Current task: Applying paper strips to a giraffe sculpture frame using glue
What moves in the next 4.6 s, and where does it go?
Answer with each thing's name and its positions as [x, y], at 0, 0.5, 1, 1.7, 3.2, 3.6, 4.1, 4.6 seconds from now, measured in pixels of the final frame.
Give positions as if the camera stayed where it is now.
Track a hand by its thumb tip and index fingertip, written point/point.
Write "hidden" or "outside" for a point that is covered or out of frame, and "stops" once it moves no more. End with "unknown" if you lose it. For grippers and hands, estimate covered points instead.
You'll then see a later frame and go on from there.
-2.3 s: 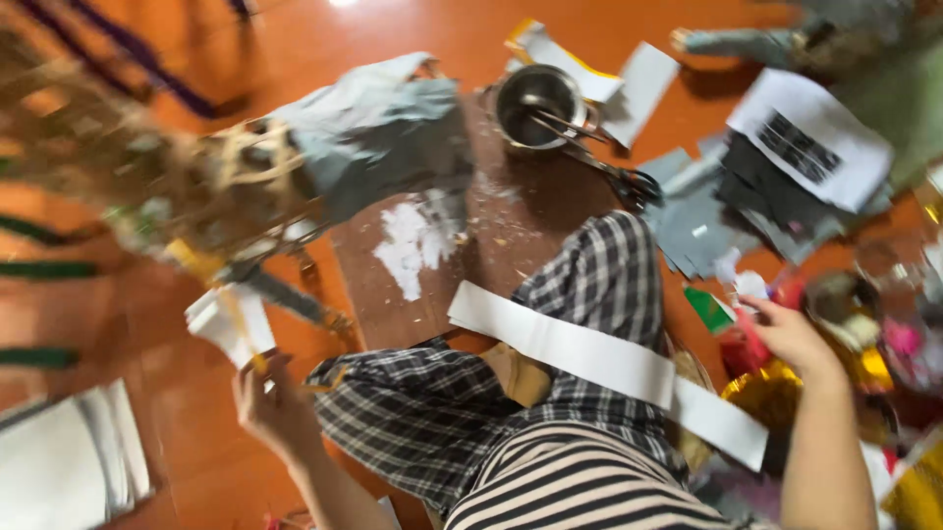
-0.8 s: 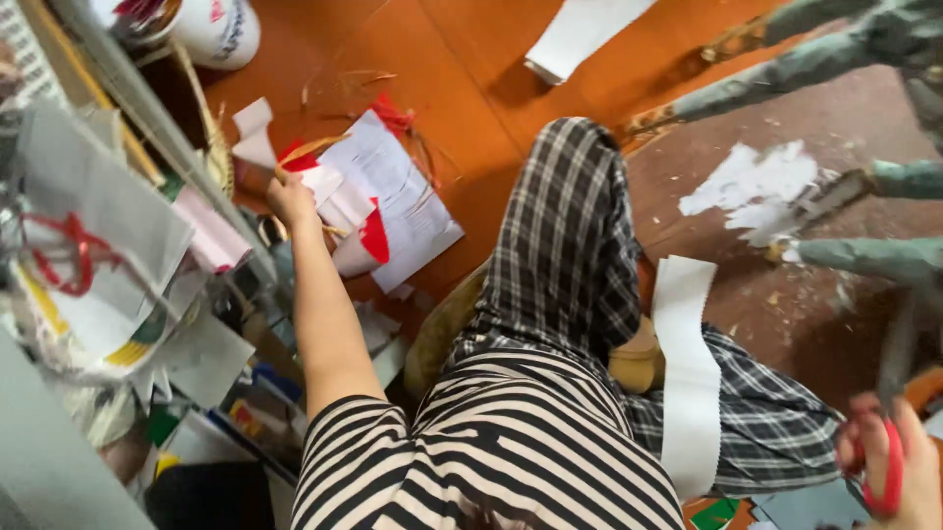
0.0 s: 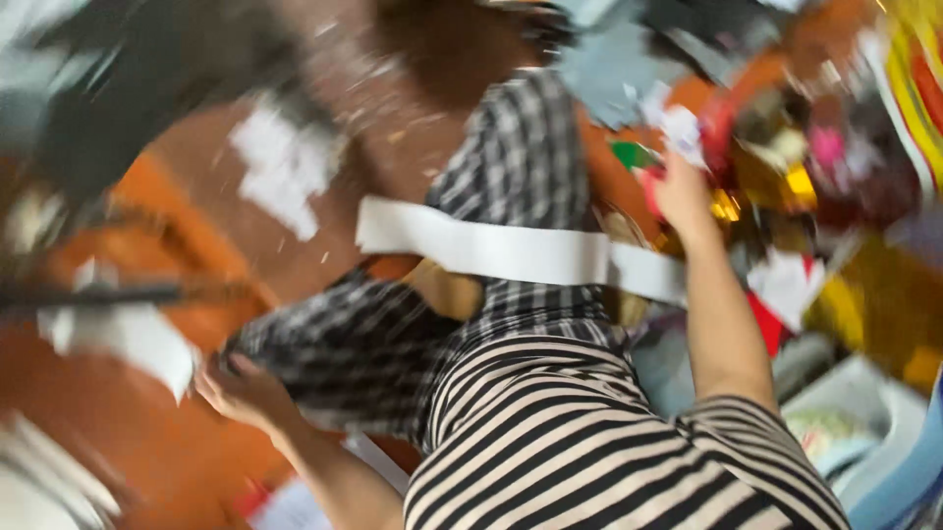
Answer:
paper-covered bamboo giraffe frame: [103, 88] [103, 88] [103, 88] [103, 88] outside [20, 151] [82, 167] [101, 161]
right hand: [639, 172]/[655, 166] [653, 194]/[661, 183] [608, 207]/[612, 204] [424, 268]/[414, 236] [260, 171]/[273, 163] [251, 220]/[263, 202] [273, 240]/[271, 204] [386, 217]/[385, 208]

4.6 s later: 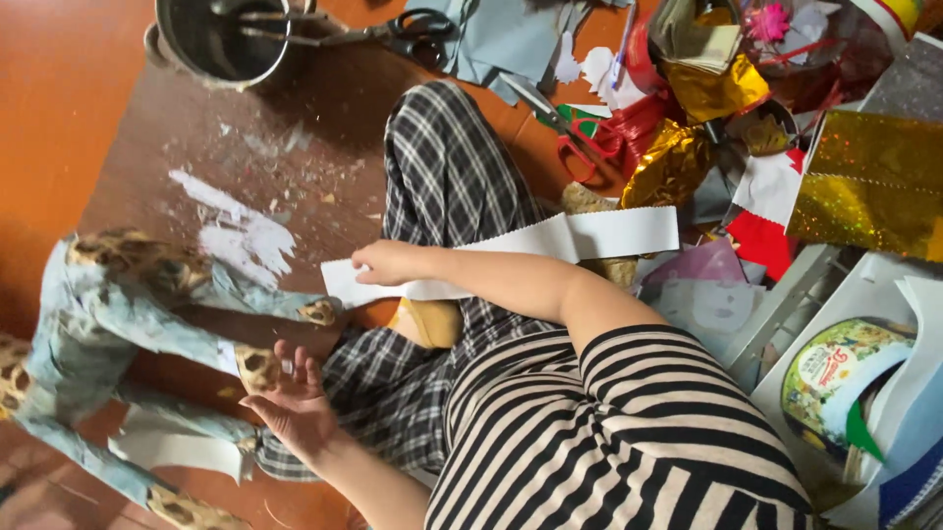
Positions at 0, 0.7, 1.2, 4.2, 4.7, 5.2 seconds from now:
printed white paper sheet: hidden hidden hidden outside outside [369, 176]
left hand: [241, 402]/[247, 374] outside [399, 505]/[400, 507] unknown
right hand: [358, 279]/[357, 270] [391, 372]/[357, 381] outside outside outside [341, 280]/[321, 276]

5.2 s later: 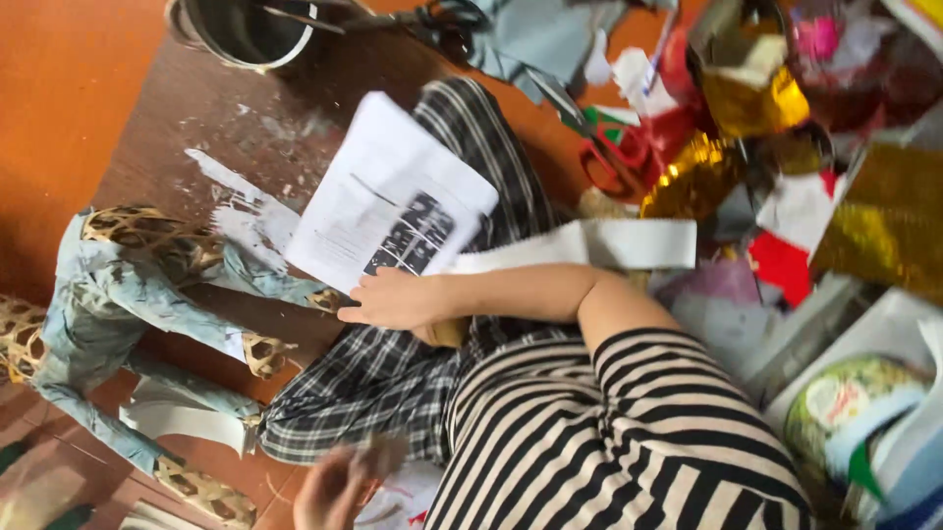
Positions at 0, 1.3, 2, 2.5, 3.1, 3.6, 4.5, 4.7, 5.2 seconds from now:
printed white paper sheet: [390, 199] [337, 199] [354, 185] [294, 199] [343, 337] [392, 430] [367, 382] [360, 381] [380, 302]
left hand: [354, 510]/[328, 493] [357, 332]/[356, 320] [345, 318]/[343, 305] [340, 303]/[331, 291] [288, 327]/[297, 331] [318, 435]/[313, 428] [329, 384]/[298, 384] [328, 381]/[295, 383] [337, 400]/[300, 405]
right hand: [361, 304]/[341, 302] outside [329, 155]/[309, 151] [302, 155]/[282, 153] [301, 299]/[322, 302] [342, 326]/[342, 316] [359, 294]/[374, 289] [382, 307]/[403, 305] [409, 281]/[409, 272]

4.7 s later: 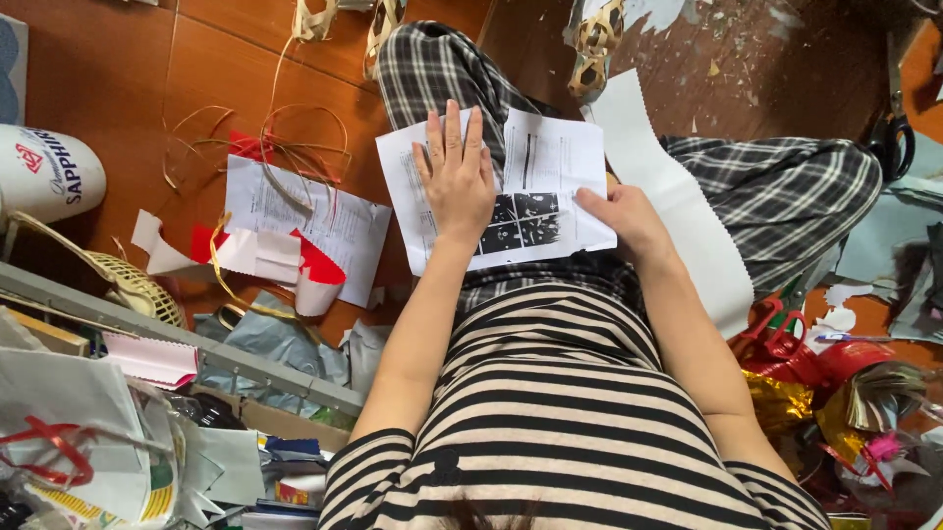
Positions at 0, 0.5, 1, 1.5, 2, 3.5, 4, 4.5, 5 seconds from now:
printed white paper sheet: [504, 191] [605, 192] [581, 121] [589, 119] [590, 63] [607, 96] [622, 92] [632, 104] [649, 124]
torn half of printed sheet: hidden [420, 204] [367, 250] stops
left hand: [485, 145]/[478, 107] [454, 158]/[447, 117] [493, 153]/[479, 113] [519, 110]/[548, 109] [585, 108]/[544, 73] [621, 109]/[579, 44] [617, 124]/[590, 48] [606, 110]/[591, 56] [601, 63]/[592, 69]
right hand: [583, 186]/[583, 207] [626, 214]/[630, 208] [606, 132]/[604, 132] [619, 193]/[629, 103] [599, 67]/[607, 69] [583, 138]/[596, 126] [593, 117]/[606, 107] [601, 91]/[596, 84] [820, 205]/[823, 195]

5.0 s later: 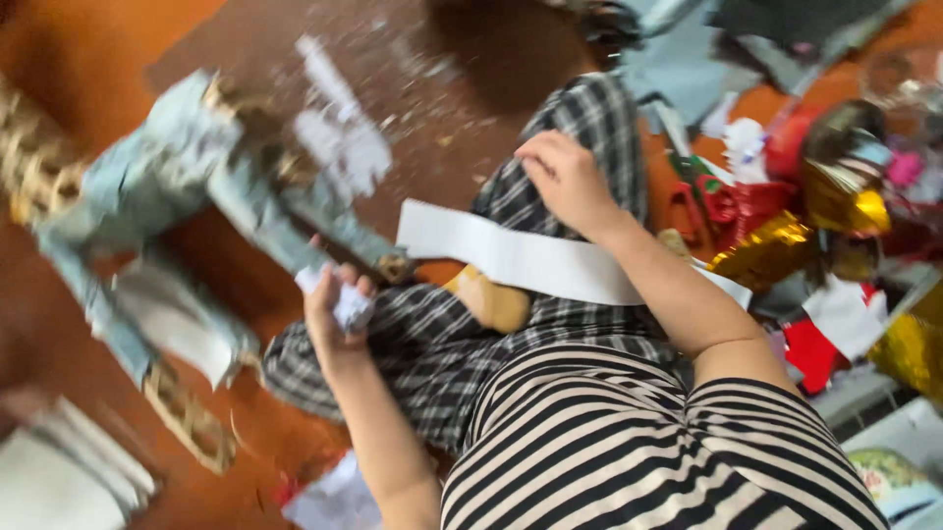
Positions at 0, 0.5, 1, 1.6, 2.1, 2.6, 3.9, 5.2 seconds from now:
printed white paper sheet: [342, 299] [350, 315] [346, 323] [324, 276] [324, 276] [324, 276] [311, 273] [331, 259]
black paper square: [796, 18] [796, 18] outside [532, 164] [425, 289] [399, 309] [331, 292] [333, 277]
left hand: [328, 261]/[336, 261] [322, 303]/[311, 274] [319, 310]/[311, 292] [369, 285]/[368, 279] [440, 295]/[437, 286] [386, 318]/[395, 299] [345, 258]/[321, 257] [376, 259]/[336, 241]
right hand: [526, 163]/[517, 159] [734, 5]/[740, 14] [773, 11]/[768, 18] [554, 125]/[542, 96] [464, 178]/[442, 192] [434, 261]/[394, 231] [339, 270]/[334, 264] [377, 269]/[376, 257]

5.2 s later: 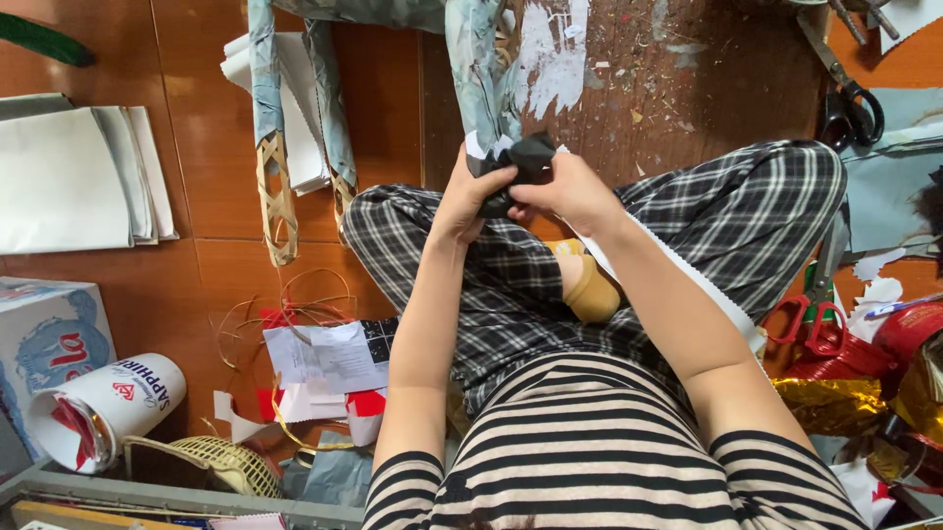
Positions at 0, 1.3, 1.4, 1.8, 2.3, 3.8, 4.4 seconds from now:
printed white paper sheet: [486, 146] [467, 154] [471, 144] [466, 140] [463, 147] [463, 167] [463, 167]
black paper square: [516, 169] [489, 189] [487, 185] [488, 173] [480, 179] [471, 207] [482, 199]
long white serrated paper strip: [690, 272] [690, 272] [690, 272] [690, 272] [690, 272] [744, 105] [749, 53]
left hand: [526, 174]/[494, 130] [484, 147]/[494, 149] [479, 143]/[490, 147] [484, 139]/[485, 152] [466, 134]/[484, 152] [466, 158]/[491, 157] [473, 154]/[498, 170]
right hand: [514, 183]/[518, 171] [492, 164]/[494, 170] [491, 164]/[492, 162] [482, 186]/[508, 130] [476, 186]/[489, 132] [739, 8]/[738, 4] outside

